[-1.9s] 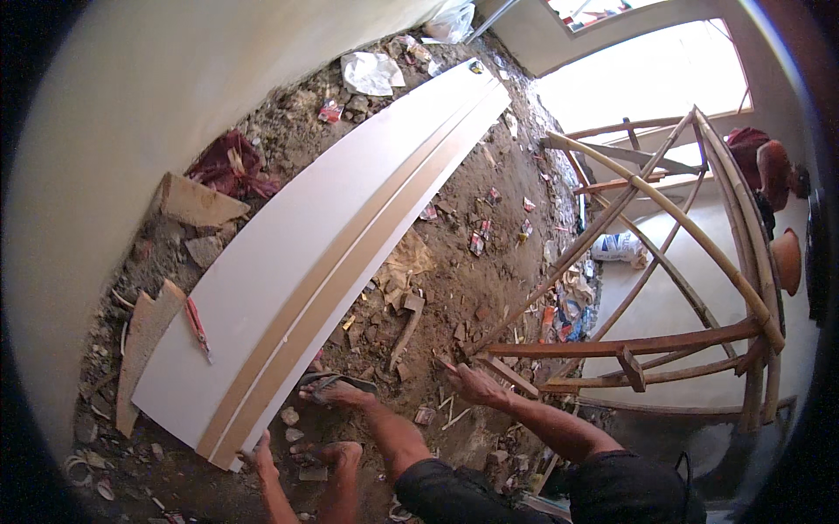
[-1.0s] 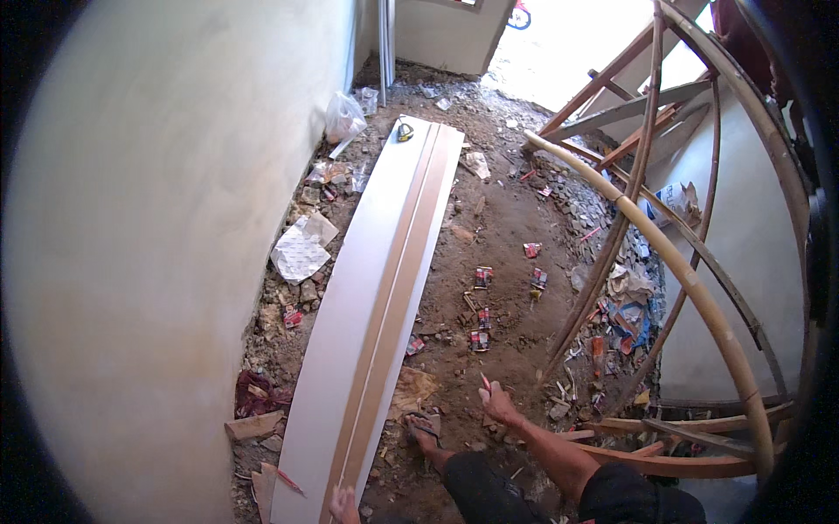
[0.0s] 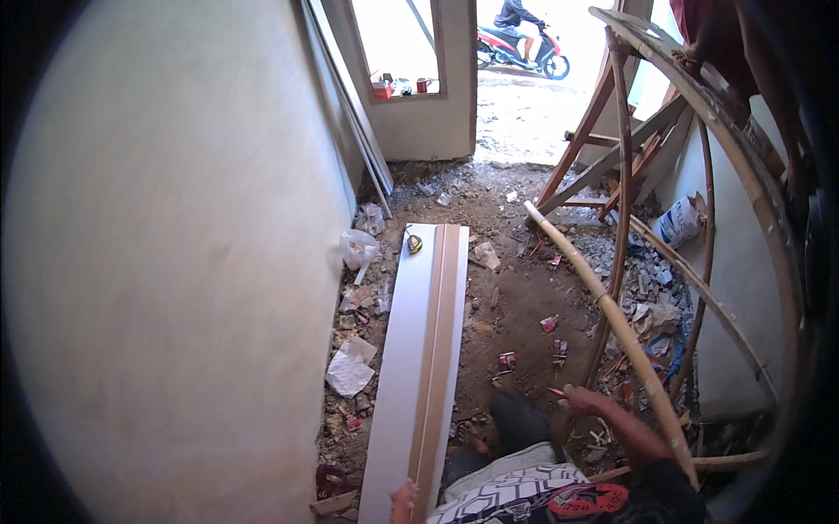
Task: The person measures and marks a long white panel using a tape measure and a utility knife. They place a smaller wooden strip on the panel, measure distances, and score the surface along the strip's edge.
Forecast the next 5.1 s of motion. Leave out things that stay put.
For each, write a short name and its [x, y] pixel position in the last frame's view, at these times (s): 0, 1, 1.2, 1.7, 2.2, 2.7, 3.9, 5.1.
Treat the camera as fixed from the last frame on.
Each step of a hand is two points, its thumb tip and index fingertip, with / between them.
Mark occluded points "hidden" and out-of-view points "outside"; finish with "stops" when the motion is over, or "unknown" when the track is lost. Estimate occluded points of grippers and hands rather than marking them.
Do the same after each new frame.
red utility knife: [557, 393] hidden hidden [439, 152] [417, 211] [433, 229] [436, 226] [426, 241]
left hand: [408, 482]/[410, 486] [446, 327]/[452, 332] [438, 312]/[443, 319] [433, 244]/[432, 250] [454, 283]/[457, 309] [452, 296]/[447, 325] [449, 295]/[442, 323] [443, 284]/[442, 317]
right hand: [557, 403]/[565, 396] [549, 231]/[551, 226] [527, 193]/[530, 188] [444, 155]/[442, 153] [423, 213]/[425, 213] [435, 235]/[438, 234] [439, 234]/[445, 230] [434, 244]/[429, 244]

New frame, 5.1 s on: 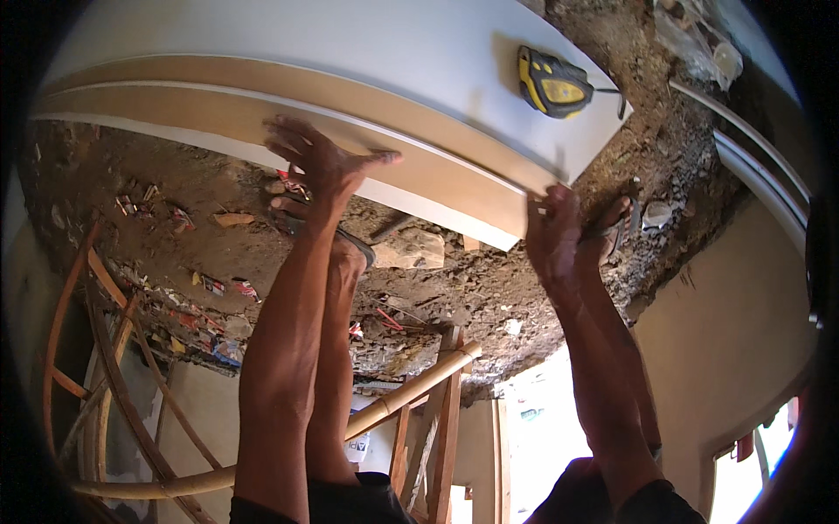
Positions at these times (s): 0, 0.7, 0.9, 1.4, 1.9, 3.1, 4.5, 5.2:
red utility knife: [557, 183] [301, 108] [294, 105] [303, 106] [412, 144] [550, 217] [582, 241] [584, 247]
left hand: [394, 152]/[288, 120] [383, 140]/[312, 107] [385, 141]/[314, 111] [383, 148]/[306, 114] [394, 149]/[291, 118] unknown
right hand: [531, 199]/[541, 183] [309, 131]/[327, 116] [294, 137]/[323, 118] [304, 140]/[326, 121] [425, 165]/[442, 164] [559, 238]/[570, 233] [583, 255]/[593, 250] [584, 268]/[585, 242]

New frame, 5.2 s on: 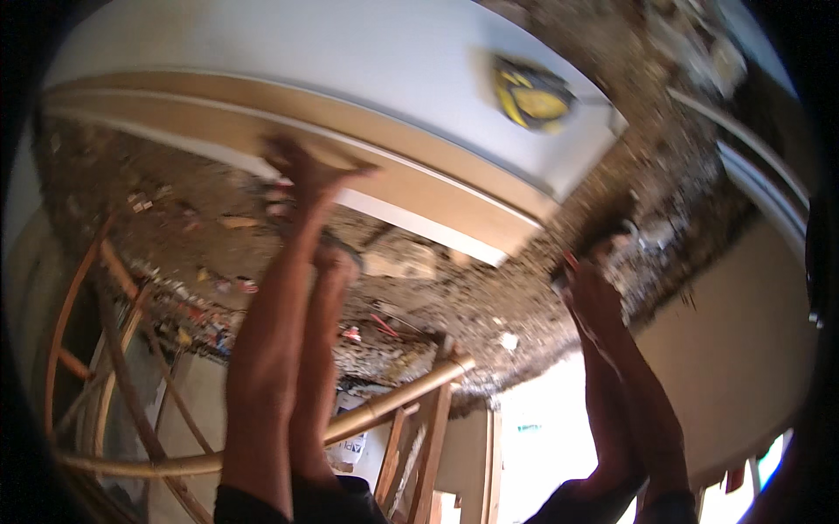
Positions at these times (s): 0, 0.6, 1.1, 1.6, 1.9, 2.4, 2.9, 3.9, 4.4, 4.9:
red utility knife: [570, 262] [209, 105] [202, 97] [213, 100] [243, 113] [322, 132] [306, 186] [86, 95] [82, 100] [81, 99]
left hand: [368, 167]/[282, 137] [386, 159]/[317, 138] [402, 163]/[314, 136] [392, 161]/[305, 137] [396, 157]/[309, 132] [354, 146]/[291, 135] [319, 196]/[287, 145] [130, 99]/[97, 103] [132, 97]/[105, 99] [136, 96]/[110, 95]
right hand: [571, 283]/[570, 257] [216, 127]/[227, 112] [208, 113]/[222, 99] [224, 121]/[238, 106] [252, 131]/[270, 118] [328, 153]/[352, 149] [304, 235]/[339, 227] [89, 107]/[92, 95] stops

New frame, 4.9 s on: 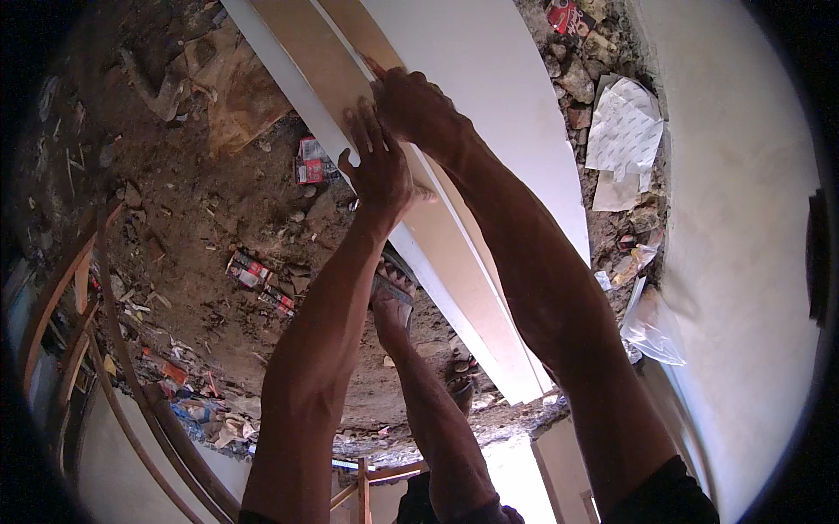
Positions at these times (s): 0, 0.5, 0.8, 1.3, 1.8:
red utility knife: [376, 71] [411, 128] [434, 166] [468, 227] [488, 270]
left hand: [425, 193]/[378, 118] [414, 174]/[372, 110] [415, 183]/[369, 109] [416, 184]/[372, 105] [411, 182]/[367, 101]
right hand: [385, 102]/[394, 99] [417, 156]/[430, 156] [437, 188]/[453, 192] [470, 247]/[482, 256] [487, 290]/[497, 291]

